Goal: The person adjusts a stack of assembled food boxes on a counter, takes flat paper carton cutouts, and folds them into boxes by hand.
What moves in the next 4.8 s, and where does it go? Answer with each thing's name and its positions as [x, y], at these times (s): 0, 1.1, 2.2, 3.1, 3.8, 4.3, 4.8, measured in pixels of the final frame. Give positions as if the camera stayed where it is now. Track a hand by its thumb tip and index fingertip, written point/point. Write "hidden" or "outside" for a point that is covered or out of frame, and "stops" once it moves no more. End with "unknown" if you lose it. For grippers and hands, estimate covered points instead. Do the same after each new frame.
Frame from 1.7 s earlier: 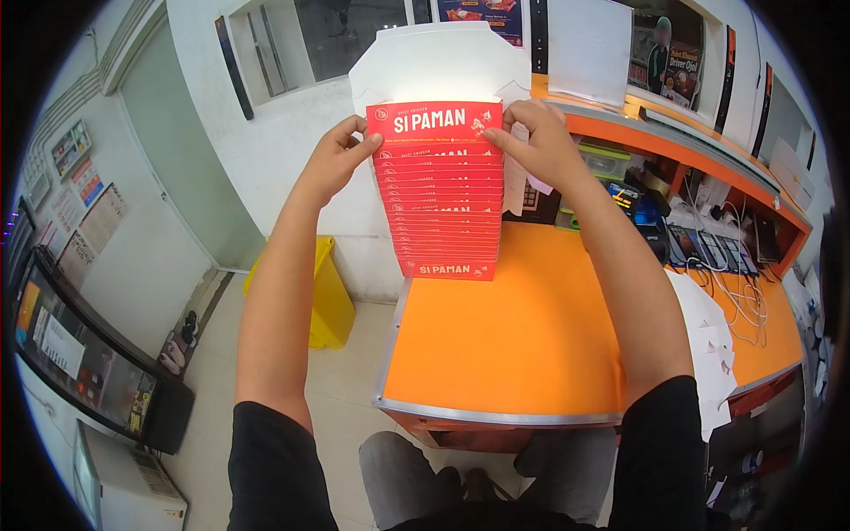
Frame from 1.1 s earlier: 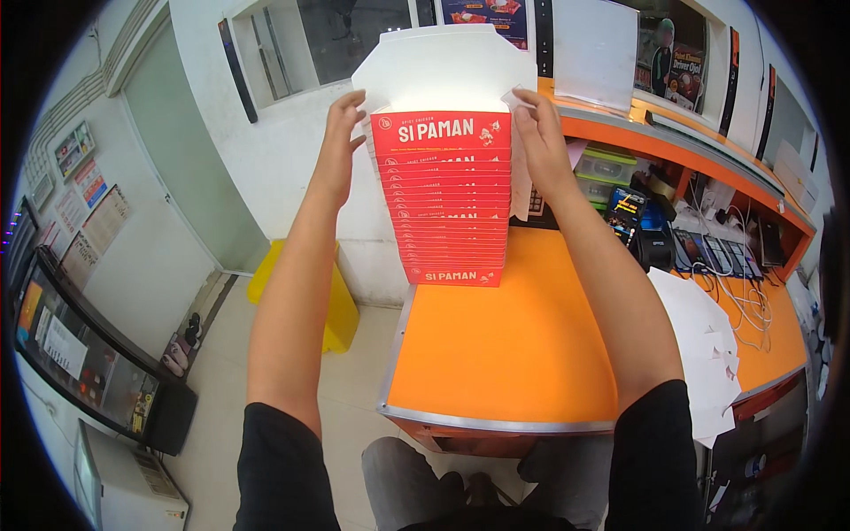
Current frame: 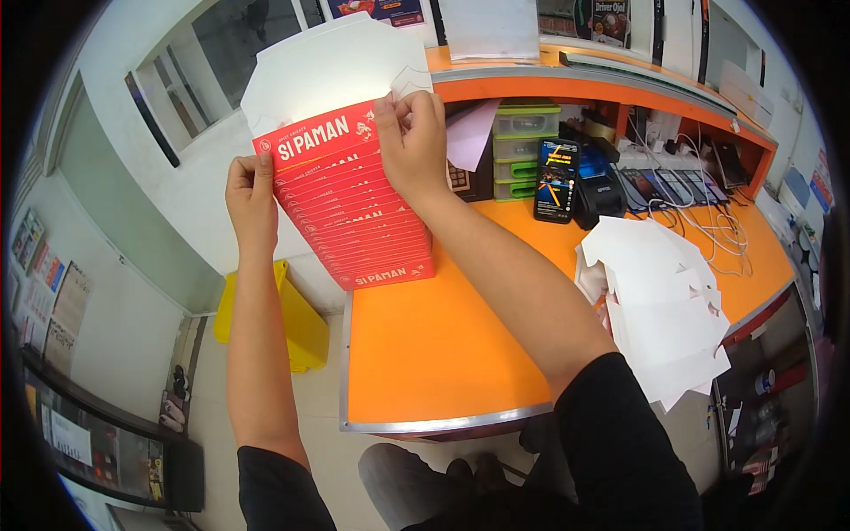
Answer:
red and white food box: [325, 114] [318, 129] [333, 132] [327, 137] [328, 129] [320, 134] [327, 135]
left hand: [262, 151]/[269, 168] [252, 148]/[281, 149] [275, 141]/[297, 132] [264, 181]/[281, 155] [259, 163]/[290, 147] [256, 163]/[282, 152] [276, 169]/[280, 146]
right hand: [375, 104]/[399, 114] [380, 96]/[375, 96] [401, 109]/[395, 107] [409, 136]/[406, 113] [403, 138]/[409, 114] [390, 124]/[385, 110] [405, 126]/[408, 96]

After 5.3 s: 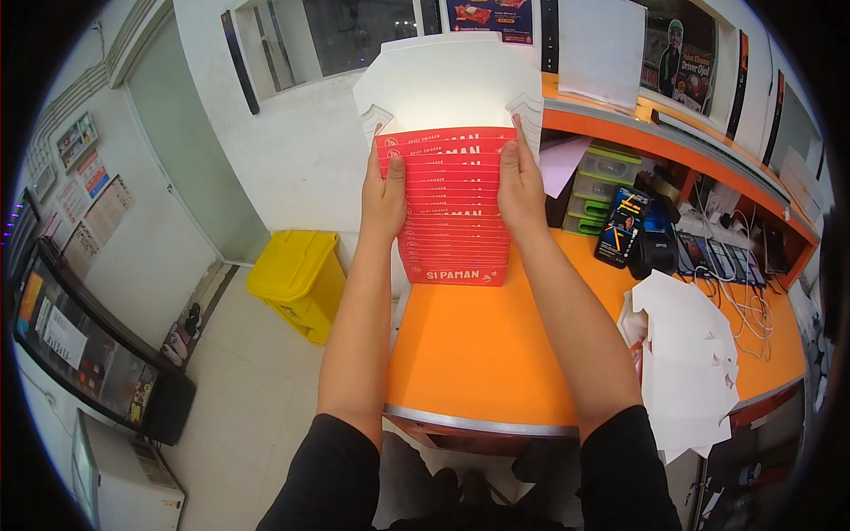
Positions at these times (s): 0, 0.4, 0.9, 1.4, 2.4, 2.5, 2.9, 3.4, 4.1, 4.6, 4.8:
red and white foldable carton: [685, 356] [685, 356] [685, 356] [685, 356] [685, 356] [685, 356] [686, 360] [694, 354] [481, 385] [470, 394] [453, 392]
left hand: [397, 154]/[388, 135] [388, 160]/[395, 146] [392, 157]/[404, 147] [386, 174]/[398, 159] [434, 207]/[408, 186] [440, 214]/[406, 189] [437, 222]/[402, 194] [484, 345]/[465, 311] [483, 476]/[494, 470] [476, 474]/[480, 463] [443, 451]/[454, 432]
right hand: [507, 140]/[514, 117] [508, 145]/[521, 124] [513, 152]/[515, 129] [511, 166]/[519, 146] [624, 391]/[657, 347] [629, 406]/[661, 366] [647, 401]/[654, 380] [680, 441]/[678, 417] [514, 492]/[503, 480] [504, 495]/[500, 483] [512, 505]/[508, 485]

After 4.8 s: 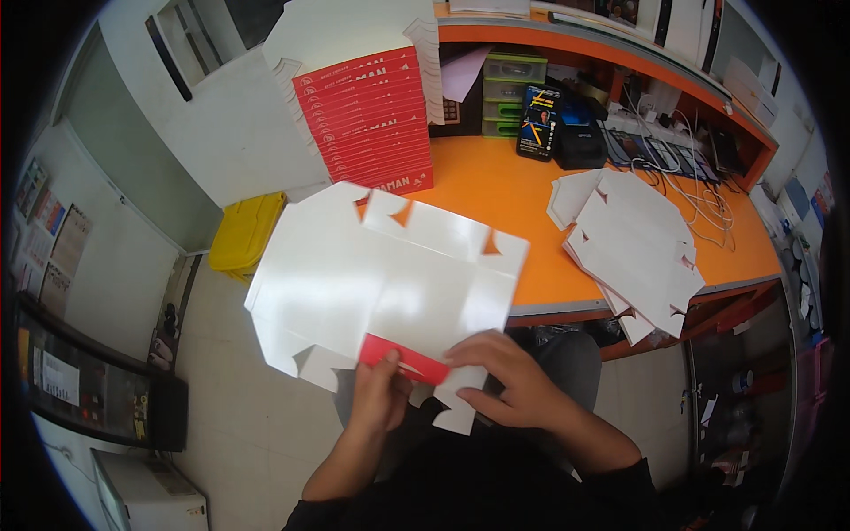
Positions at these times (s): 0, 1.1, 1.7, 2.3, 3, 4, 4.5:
red and white foldable carton: [392, 292] [333, 284] [383, 248] [440, 246] [429, 255] [362, 292] [415, 356]
left hand: [388, 347]/[400, 330] [432, 383]/[407, 348] [436, 351]/[396, 310] [427, 336]/[383, 285] [431, 340]/[389, 304] [322, 363]/[347, 327] [428, 411]/[440, 411]
right hand: [464, 391]/[452, 366] [430, 364]/[436, 356] [397, 365]/[399, 330] [411, 316]/[418, 298] [401, 337]/[405, 315] [444, 307]/[492, 245] [477, 318]/[472, 295]

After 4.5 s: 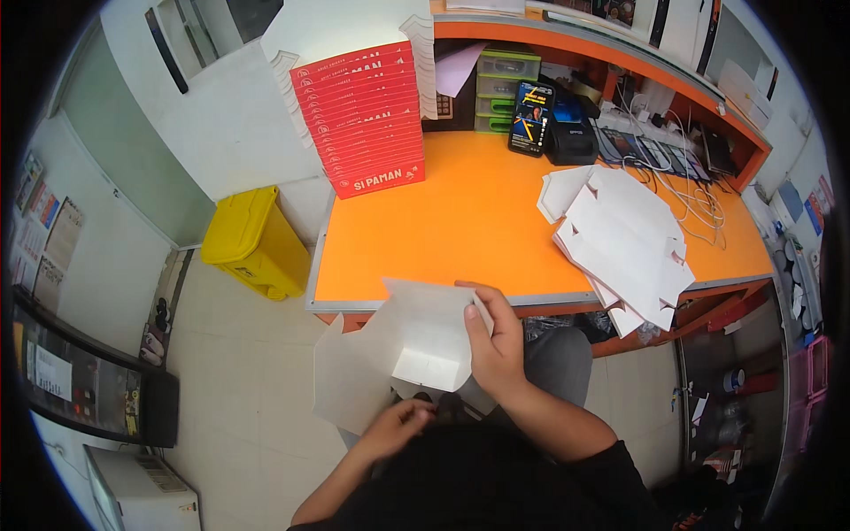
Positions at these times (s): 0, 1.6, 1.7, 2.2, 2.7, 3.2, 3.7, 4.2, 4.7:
red and white foldable carton: [405, 348] [408, 367] [408, 368] [402, 377] stops
left hand: [417, 403]/[430, 404] [349, 359]/[359, 361] [349, 359]/[358, 360] [371, 365]/[380, 365] [369, 363]/[385, 365] [381, 366]/[392, 364] [409, 374]/[404, 357] [400, 366]/[397, 354] [399, 372]/[410, 361]
right hand: [467, 308]/[463, 285] [429, 400]/[407, 383] [429, 403]/[405, 390] [424, 391]/[410, 364] [423, 405]/[418, 378] [421, 416]/[415, 377] [416, 421]/[415, 361] [423, 428]/[409, 383] [420, 413]/[411, 375]

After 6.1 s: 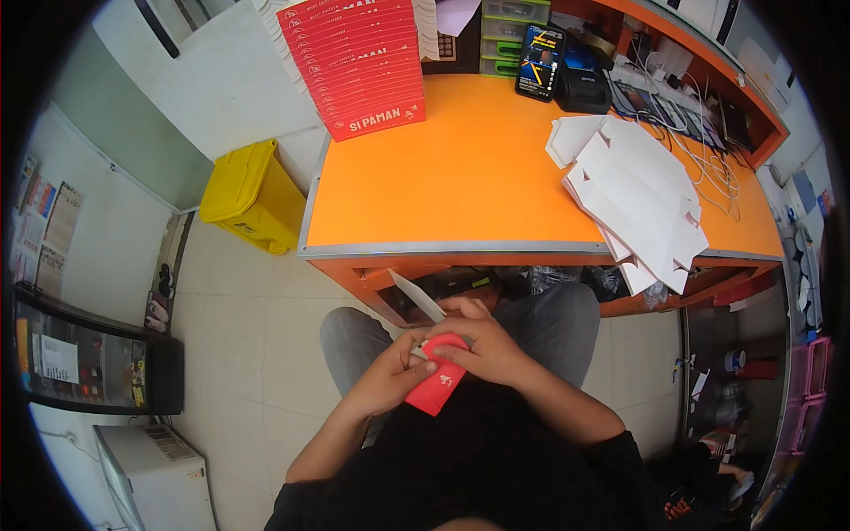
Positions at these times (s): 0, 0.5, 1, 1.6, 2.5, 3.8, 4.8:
red and white foldable carton: [436, 365] [431, 372] [406, 348] [393, 339] [345, 250] outside outside
left hand: [434, 361]/[438, 337] [431, 363]/[431, 337] [386, 326]/[397, 318] [347, 332]/[369, 330] [346, 345]/[310, 283] outside [279, 9]/[277, 15]
right hand: [439, 350]/[434, 334] [428, 360]/[423, 351] [414, 392]/[398, 328] [405, 383]/[383, 332] [401, 311]/[411, 226] outside outside

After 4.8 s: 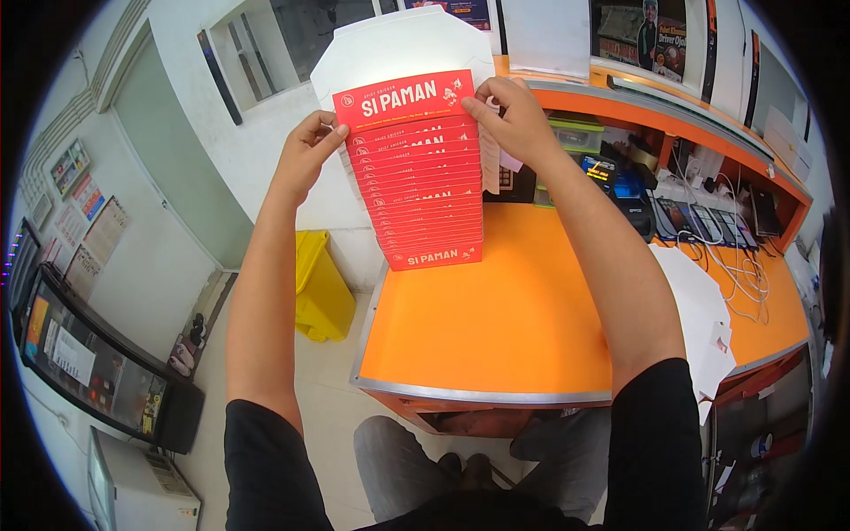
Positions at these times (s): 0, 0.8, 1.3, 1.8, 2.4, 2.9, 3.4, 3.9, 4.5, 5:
red and white foldable carton: [402, 82] [405, 83] [404, 86] [408, 91] [408, 99] [408, 107] stops
left hand: [347, 125]/[344, 128] [353, 125]/[349, 127] [352, 128]/[342, 133] [332, 98]/[346, 86] [342, 101]/[371, 103] [341, 108]/[366, 111] [340, 116]/[363, 116] [335, 132]/[356, 120] [343, 120]/[359, 112] [351, 116]/[360, 119]
right hand: [465, 105]/[480, 104] [463, 112]/[485, 112] [457, 115]/[474, 112] [465, 78]/[465, 66] [463, 81]/[457, 85] [466, 94]/[462, 92] [459, 99]/[460, 93] [456, 124]/[476, 101] [465, 115]/[475, 97] [449, 108]/[467, 113]

